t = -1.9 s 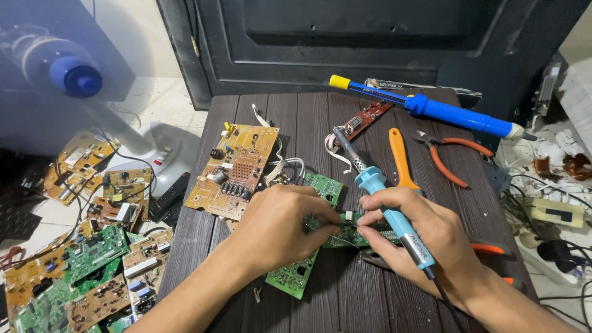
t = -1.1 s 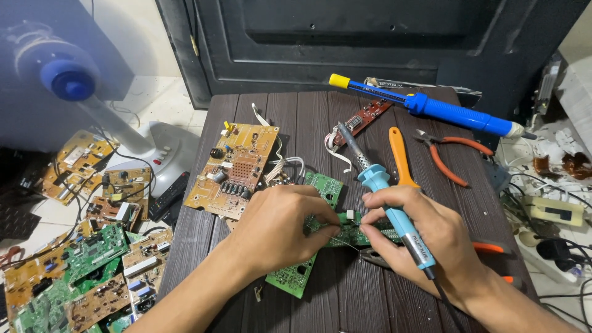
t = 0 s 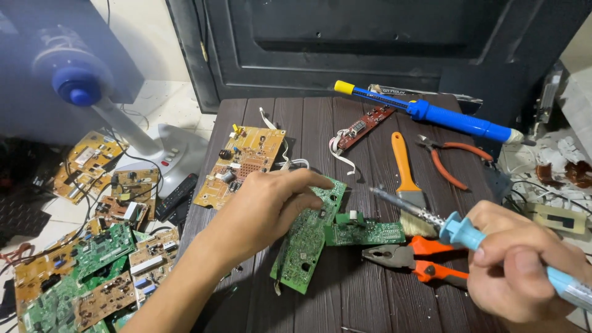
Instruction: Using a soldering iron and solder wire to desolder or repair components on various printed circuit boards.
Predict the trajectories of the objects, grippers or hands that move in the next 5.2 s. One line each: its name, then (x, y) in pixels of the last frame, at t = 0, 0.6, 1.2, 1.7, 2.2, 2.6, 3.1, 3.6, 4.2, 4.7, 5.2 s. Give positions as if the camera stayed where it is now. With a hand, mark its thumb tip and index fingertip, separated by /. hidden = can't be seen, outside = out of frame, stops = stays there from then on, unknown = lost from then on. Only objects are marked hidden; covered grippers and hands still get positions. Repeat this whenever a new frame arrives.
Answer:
light blue soldering iron: (462, 233) (455, 250) (445, 251) stops
thin solder wire: (323, 212) (335, 211) (335, 211) (334, 211) (334, 212) stops
left hand: (315, 204)/(327, 187) (324, 202)/(321, 195) (318, 201)/(318, 194) (317, 201)/(318, 195) (317, 202)/(317, 196) stops
right hand: (522, 242)/(488, 265) (468, 246)/(483, 271) (466, 237)/(472, 269) (457, 241)/(474, 272) (458, 243)/(468, 268) (455, 244)/(464, 270) (463, 246)/(465, 276) (462, 246)/(466, 277) (449, 243)/(469, 275) (450, 244)/(464, 270) (450, 244)/(465, 272)

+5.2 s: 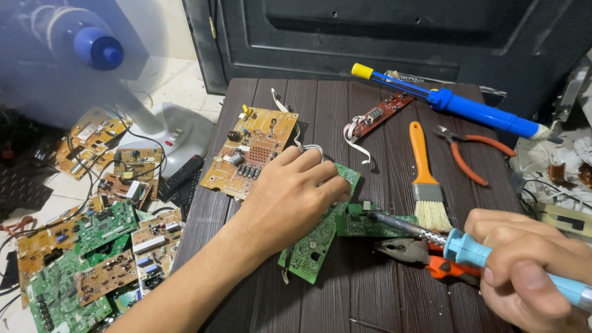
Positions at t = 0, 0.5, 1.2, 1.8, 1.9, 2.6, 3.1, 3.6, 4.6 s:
light blue soldering iron: (466, 249) (485, 247) (481, 249) (475, 248) (473, 248) (467, 246) stops
right hand: (476, 239)/(494, 269) (491, 243)/(517, 268) (491, 247)/(513, 274) (498, 244)/(507, 272) (511, 244)/(505, 274) (514, 245)/(500, 274) (501, 243)/(497, 269) (514, 246)/(497, 271) (522, 246)/(501, 275)

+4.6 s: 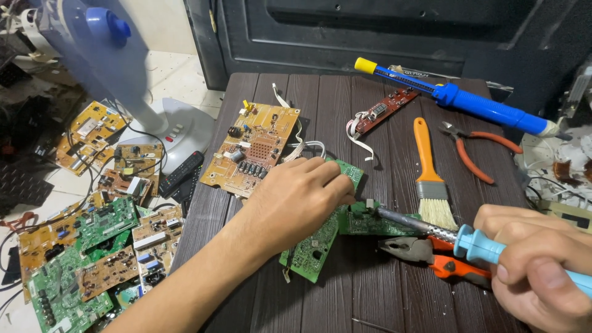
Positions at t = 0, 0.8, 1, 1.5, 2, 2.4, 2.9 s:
right hand: (532, 249)/(509, 278) (528, 249)/(506, 276) (529, 250)/(505, 276) (525, 245)/(503, 273) (510, 244)/(502, 271) (518, 244)/(501, 271) (517, 243)/(503, 270)

